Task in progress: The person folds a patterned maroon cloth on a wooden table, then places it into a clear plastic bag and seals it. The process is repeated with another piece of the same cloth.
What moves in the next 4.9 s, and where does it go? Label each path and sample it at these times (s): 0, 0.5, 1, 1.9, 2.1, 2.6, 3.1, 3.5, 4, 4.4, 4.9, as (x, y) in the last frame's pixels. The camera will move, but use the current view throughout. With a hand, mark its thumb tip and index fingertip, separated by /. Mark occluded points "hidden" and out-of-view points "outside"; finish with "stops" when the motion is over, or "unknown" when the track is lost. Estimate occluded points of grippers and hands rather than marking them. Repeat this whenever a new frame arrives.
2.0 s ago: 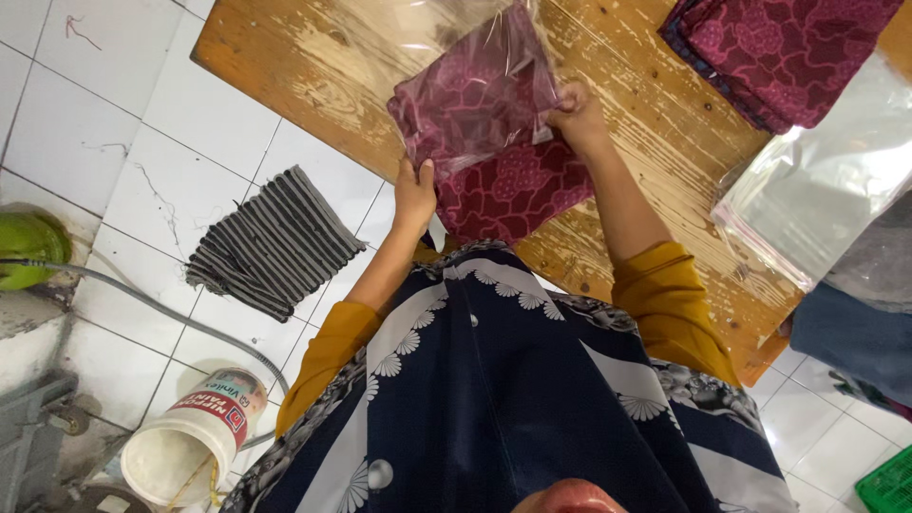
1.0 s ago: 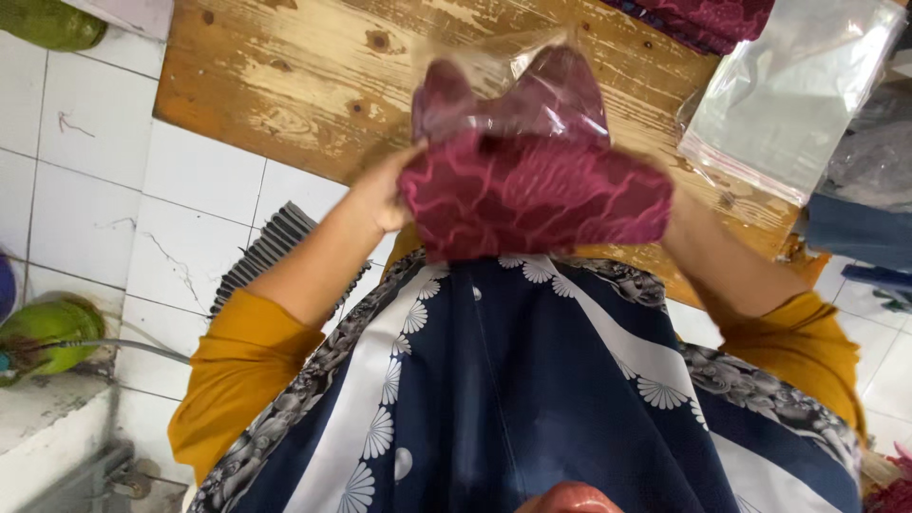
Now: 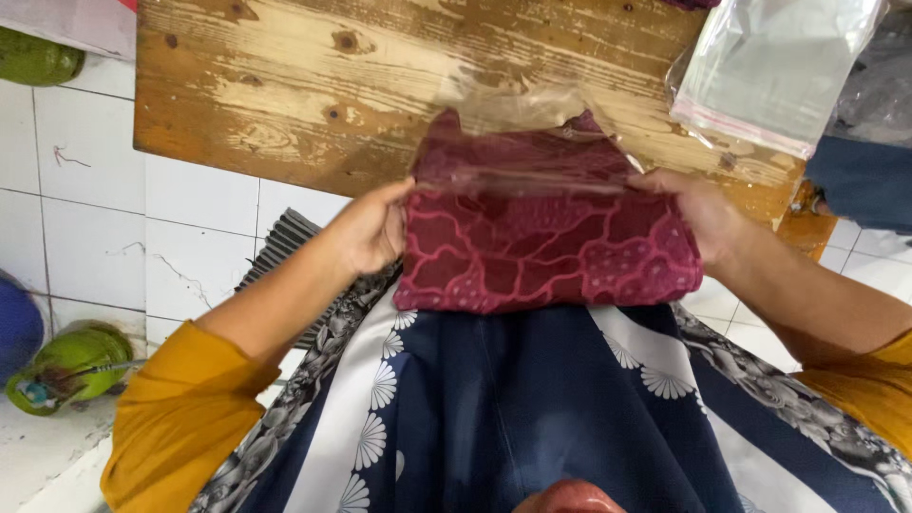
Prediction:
maroon patterned cloth: (542, 228) (535, 247) (535, 115) (449, 40) (435, 34) (423, 21) (452, 31) (469, 42) (472, 47) (474, 29) (441, 30)
clear plastic bag: (520, 140) (531, 193) (536, 101) (449, 40) (435, 34) (423, 21) (452, 31) (469, 42) (472, 47) (474, 29) (441, 30)
left hand: (415, 179)/(449, 190) (401, 212)/(425, 228) (398, 117)/(408, 131) (468, 126)/(470, 105) (461, 110)/(463, 89) (463, 140)/(462, 111) outside outside outside outside (410, 136)/(402, 159)
right hand: (632, 185)/(601, 195) (662, 204)/(624, 214) (655, 106)/(655, 137) (498, 160)/(495, 149) (461, 133)/(459, 104) (423, 6)/outside (429, 30)/outside (433, 20)/outside (439, 43)/outside (488, 129)/(504, 86) (493, 142)/(504, 111)

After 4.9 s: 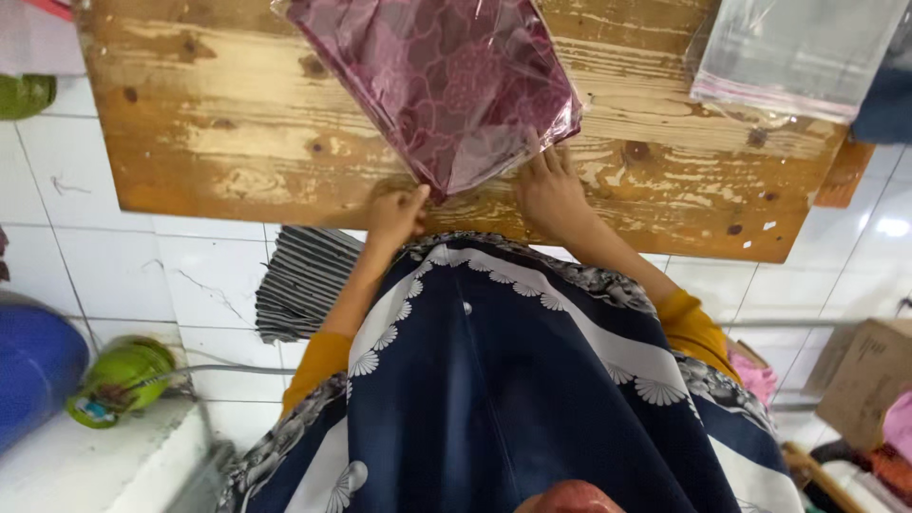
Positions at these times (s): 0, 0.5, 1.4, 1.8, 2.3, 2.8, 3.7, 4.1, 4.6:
maroon patterned cloth: (442, 71) (401, 63) (381, 106) (382, 87) (392, 75) (390, 70) (374, 77) (374, 86) (363, 76)
clear plastic bag: (442, 71) (401, 63) (379, 99) (382, 87) (393, 78) (391, 73) (376, 84) (376, 91) (366, 83)
left hand: (424, 186)/(418, 206) (396, 194)/(408, 181) (398, 167)/(391, 158) (419, 188)/(410, 175) (378, 179)/(361, 153) (307, 65)/(280, 34) (348, 90)/(332, 60) (333, 183)/(326, 195) (367, 156)/(361, 142)
right hand: (513, 183)/(520, 148) (406, 105)/(411, 92) (442, 197)/(426, 183) (370, 121)/(349, 91) (363, 91)/(343, 52) (361, 121)/(334, 77) (385, 147)/(366, 94) (399, 183)/(388, 130) (401, 179)/(379, 134)

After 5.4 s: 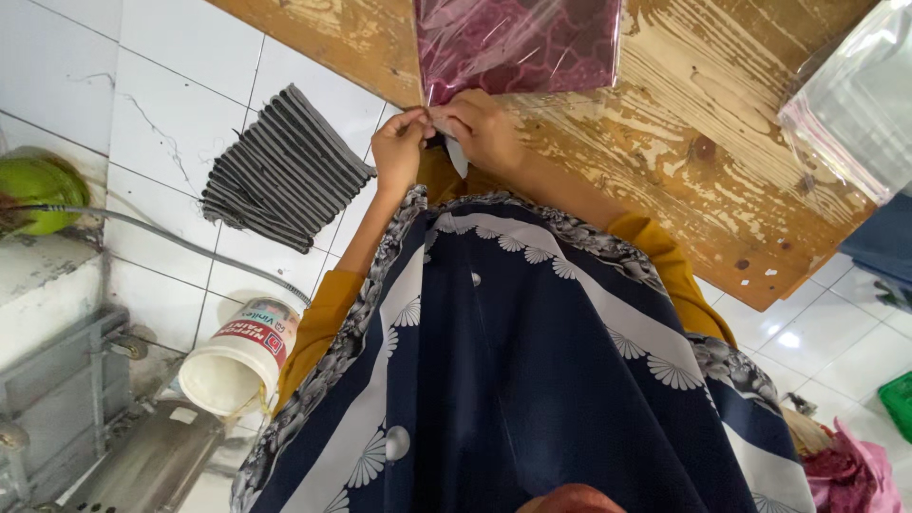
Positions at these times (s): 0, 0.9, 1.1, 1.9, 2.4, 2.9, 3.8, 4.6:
maroon patterned cloth: (516, 36) (504, 20) (504, 18) (480, 20) (483, 17) (488, 16) (514, 31) outside
clear plastic bag: (516, 43) (504, 28) (504, 24) (481, 32) (483, 22) (488, 16) (514, 31) outside
left hand: (419, 119)/(425, 112) (423, 96)/(428, 102) (419, 86)/(427, 88) (442, 125)/(438, 102) (433, 121)/(438, 106) (420, 95)/(419, 86) (464, 100)/(477, 63) (450, 124)/(443, 70)
right hand: (450, 121)/(442, 110) (447, 109)/(448, 107) (451, 116)/(454, 114) (820, 169)/(861, 147) (572, 106)/(563, 91) (582, 75)/(577, 68) (600, 79)/(626, 69) (500, 131)/(503, 76)

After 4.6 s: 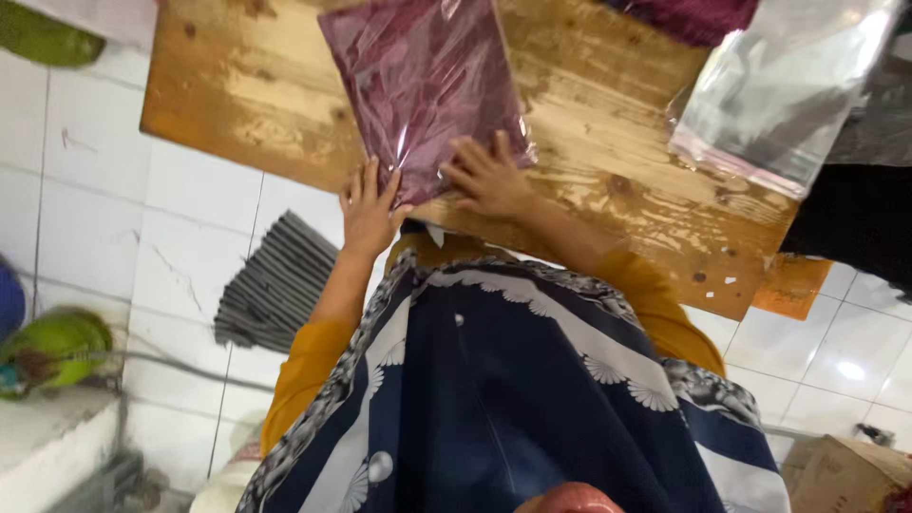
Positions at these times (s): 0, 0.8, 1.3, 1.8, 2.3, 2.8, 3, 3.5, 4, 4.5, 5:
maroon patterned cloth: (428, 88) (482, 18) (517, 67) outside outside stops
clear plastic bag: (428, 88) (482, 18) (517, 67) outside outside stops
clear plastic bag: hidden hidden (885, 43) (885, 43) (885, 43) (837, 121) (843, 113) (870, 116) (617, 79) (608, 111) (601, 88)
left hand: (411, 206)/(394, 165) (342, 134)/(346, 78) (450, 110)/(429, 77) outside outside (626, 116)/(632, 116) (672, 120)/(674, 124) (771, 91)/(750, 91) (526, 50)/(522, 37) (525, 79)/(512, 42) (564, 137)/(562, 135)
right hand: (455, 201)/(448, 157) outside (587, 80)/(595, 67) outside outside (754, 141)/(760, 140) (770, 134)/(766, 136) (768, 157)/(761, 159) (723, 197)/(730, 194) (622, 170)/(633, 154) (603, 175)/(600, 174)

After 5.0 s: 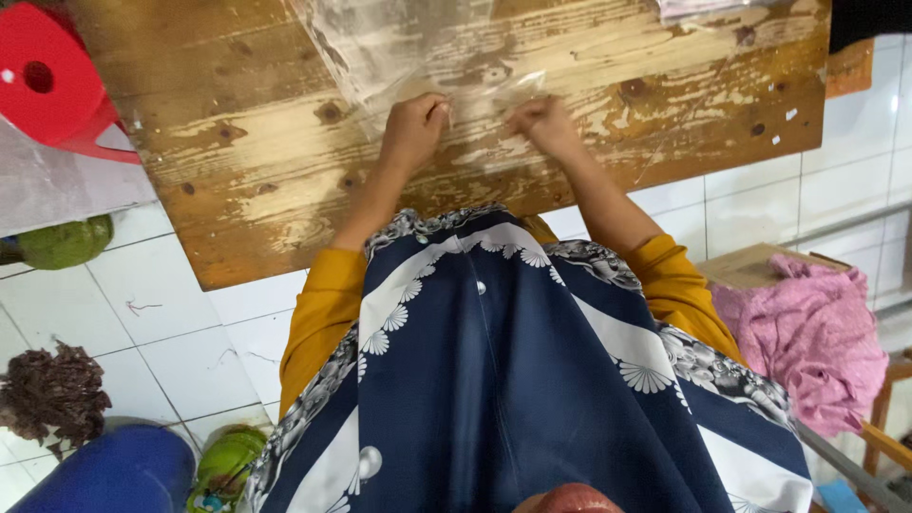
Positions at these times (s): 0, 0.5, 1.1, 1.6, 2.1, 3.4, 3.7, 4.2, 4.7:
clear plastic bag: (413, 57) (375, 42) (314, 45) (266, 94) (347, 107) (266, 109) stops
left hand: (443, 107)/(444, 104) (394, 91)/(398, 93) (364, 112)/(361, 104) (226, 133)/(230, 122) (363, 182)/(368, 178) outside outside outside outside
right hand: (512, 118)/(510, 118) (429, 88)/(430, 95) (437, 88)/(430, 76) (414, 103)/(392, 93) (420, 70)/(422, 37) outside outside outside outside

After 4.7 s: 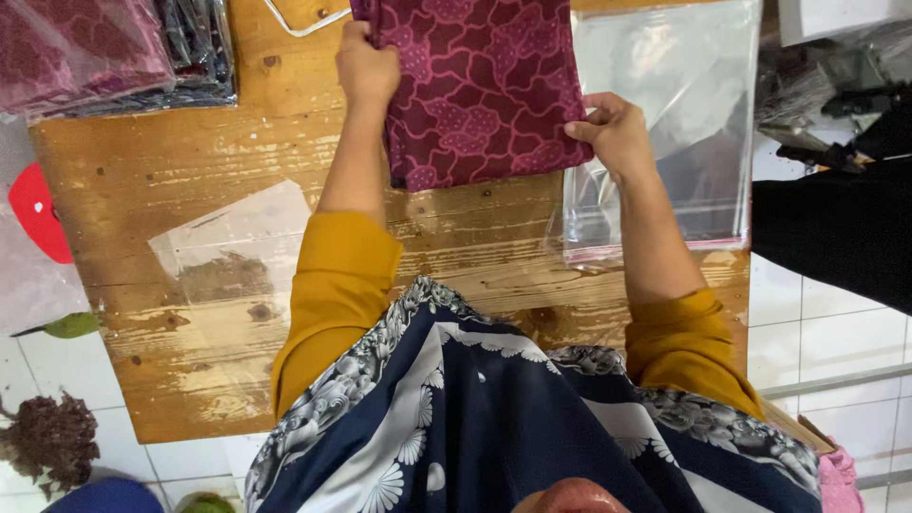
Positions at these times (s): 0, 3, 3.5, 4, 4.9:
clear plastic bag: (239, 278) (239, 278) (239, 278) (294, 268) (363, 228)
maroon patterned cloth: (482, 86) (487, 79) (479, 83) (560, 152) (529, 340)
left hand: (388, 49)/(366, 31) outside outside (337, 341)/(330, 312) (316, 305)/(328, 291)

